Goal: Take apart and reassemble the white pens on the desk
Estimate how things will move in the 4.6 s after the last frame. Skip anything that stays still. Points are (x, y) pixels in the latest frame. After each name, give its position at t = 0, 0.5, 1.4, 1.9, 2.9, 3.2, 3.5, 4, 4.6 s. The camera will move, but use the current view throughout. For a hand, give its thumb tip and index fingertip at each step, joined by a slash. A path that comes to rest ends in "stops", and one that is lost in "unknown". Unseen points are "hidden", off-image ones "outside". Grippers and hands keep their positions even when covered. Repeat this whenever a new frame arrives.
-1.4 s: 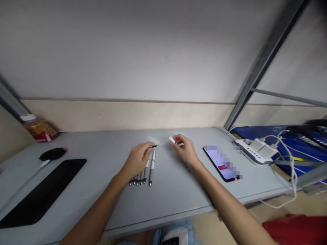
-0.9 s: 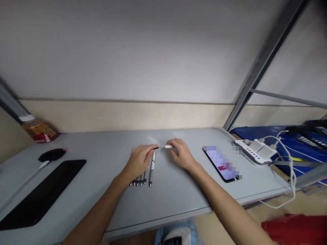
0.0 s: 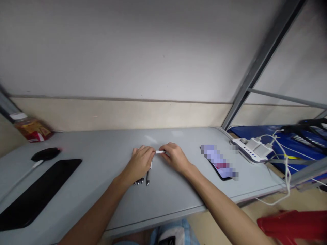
white pen with grey grip: (159, 152) (157, 152) (157, 152) (158, 154) (160, 148) (177, 146) (183, 150) (182, 150) (180, 149)
right hand: (162, 153)/(159, 152) (160, 153)/(158, 153) (161, 152)/(160, 154) (159, 156)/(160, 156) (166, 148)/(169, 141) (183, 134)/(181, 131) (183, 134)/(183, 133) (182, 133)/(179, 133) (178, 136)/(176, 135)

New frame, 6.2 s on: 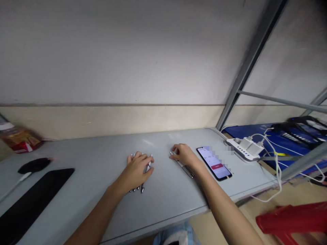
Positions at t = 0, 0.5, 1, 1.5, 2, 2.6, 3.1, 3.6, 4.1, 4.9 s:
white pen with grey grip: (178, 162) (181, 165) (183, 170) (181, 166) (182, 167) (183, 167) (179, 159) stops
white pen with grey grip: (147, 174) (147, 172) (152, 168) (149, 153) (151, 154) (148, 153) (152, 156) (155, 153) (153, 153) (152, 159)
left hand: (151, 167)/(153, 165) (152, 168)/(155, 162) (153, 167)/(156, 162) (148, 155)/(150, 153) (149, 156)/(151, 155) (145, 158)/(150, 152) (151, 158)/(154, 156) (146, 155)/(148, 159) (145, 154)/(145, 161) (148, 158)/(148, 164)
right hand: (171, 157)/(172, 153) (173, 154)/(176, 150) (169, 156)/(168, 150) (175, 156)/(174, 150) (176, 154)/(177, 153) (177, 154)/(176, 150) (162, 155)/(160, 156) (164, 148)/(165, 161) (162, 153)/(159, 155) (156, 159)/(156, 158)

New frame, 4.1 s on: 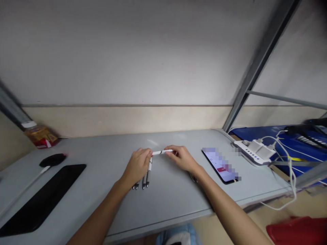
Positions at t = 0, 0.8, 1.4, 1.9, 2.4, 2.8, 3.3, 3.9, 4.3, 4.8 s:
left hand: (151, 154)/(151, 161) (154, 158)/(154, 163) (157, 160)/(158, 164) (158, 159)/(163, 157) (151, 154)/(156, 152) (154, 158)/(158, 156) (156, 161)/(158, 162) (153, 157)/(154, 161) (154, 159)/(155, 162) (154, 159)/(155, 164)
right hand: (167, 153)/(165, 154) (161, 159)/(161, 158) (162, 160)/(160, 158) (168, 156)/(164, 156) (170, 147)/(165, 145) (163, 158)/(159, 155) (162, 159)/(159, 158) stops

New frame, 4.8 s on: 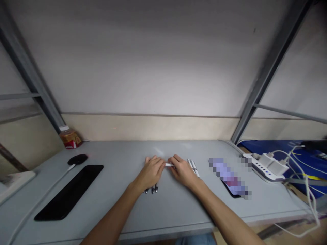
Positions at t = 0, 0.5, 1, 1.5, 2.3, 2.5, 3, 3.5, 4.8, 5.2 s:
white pen with grey grip: (168, 165) (167, 160) (166, 161) (172, 158) (190, 159) (190, 159) (190, 158) (189, 164) (193, 173) (196, 183)
white pen with grey grip: (156, 186) (156, 186) (156, 186) (156, 186) (156, 186) (156, 186) (161, 175) (162, 174) (166, 169) (174, 163)
left hand: (164, 164)/(165, 169) (163, 163)/(165, 165) (161, 163)/(162, 168) (165, 163)/(168, 163) (162, 167)/(163, 168) (162, 167)/(162, 167) (163, 169)/(164, 168) (166, 172)/(165, 172) (164, 172)/(168, 169) (169, 166)/(170, 165)
right hand: (171, 166)/(169, 164) (173, 162)/(172, 162) (173, 163)/(172, 163) (177, 157)/(177, 159) (190, 147)/(190, 143) (189, 147)/(190, 145) (190, 146)/(189, 145) (184, 154)/(182, 149) (187, 153)/(185, 150) (173, 166)/(171, 163)

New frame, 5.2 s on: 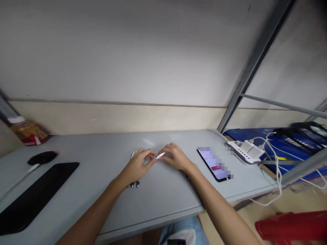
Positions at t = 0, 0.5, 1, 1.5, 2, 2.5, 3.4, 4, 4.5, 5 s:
white pen with grey grip: (156, 158) (157, 152) (158, 155) (159, 152) (158, 157) (156, 158) (155, 156) (157, 149) (152, 139) (153, 141)
left hand: (156, 159)/(157, 158) (151, 155)/(153, 157) (148, 156)/(148, 162) (152, 156)/(151, 159) (155, 161)/(155, 162) (153, 159)/(152, 165) (154, 161)/(155, 161) (153, 158)/(158, 157) (147, 153)/(152, 152) (146, 155)/(153, 154)
right hand: (160, 158)/(158, 156) (162, 150)/(161, 159) (163, 156)/(163, 163) (164, 155)/(161, 153) (161, 159)/(158, 159) (159, 161)/(159, 161) (160, 161)/(158, 160) (166, 157)/(161, 156) (170, 147)/(165, 143) (167, 153)/(159, 148)

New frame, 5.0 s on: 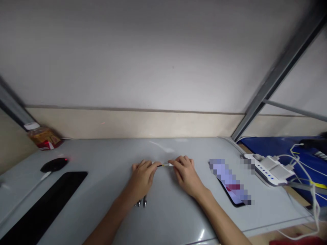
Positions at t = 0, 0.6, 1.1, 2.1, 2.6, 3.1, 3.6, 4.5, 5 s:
white pen with grey grip: (165, 165) (164, 170) (164, 172) (164, 171) (164, 171) (165, 170) (165, 169) (168, 166) (191, 168)
left hand: (155, 169)/(162, 166) (160, 172)/(163, 175) (162, 174)/(165, 175) (161, 174)/(165, 173) (162, 173)/(165, 173) (160, 172)/(162, 174) (158, 171)/(160, 176) (158, 170)/(161, 171) (151, 168)/(152, 162)
right hand: (177, 168)/(168, 162) (170, 172)/(165, 170) (168, 173)/(165, 172) (169, 175)/(166, 172) (168, 174)/(167, 175) (172, 171)/(169, 171) (173, 168)/(172, 174) (176, 164)/(173, 170) (192, 151)/(191, 147)

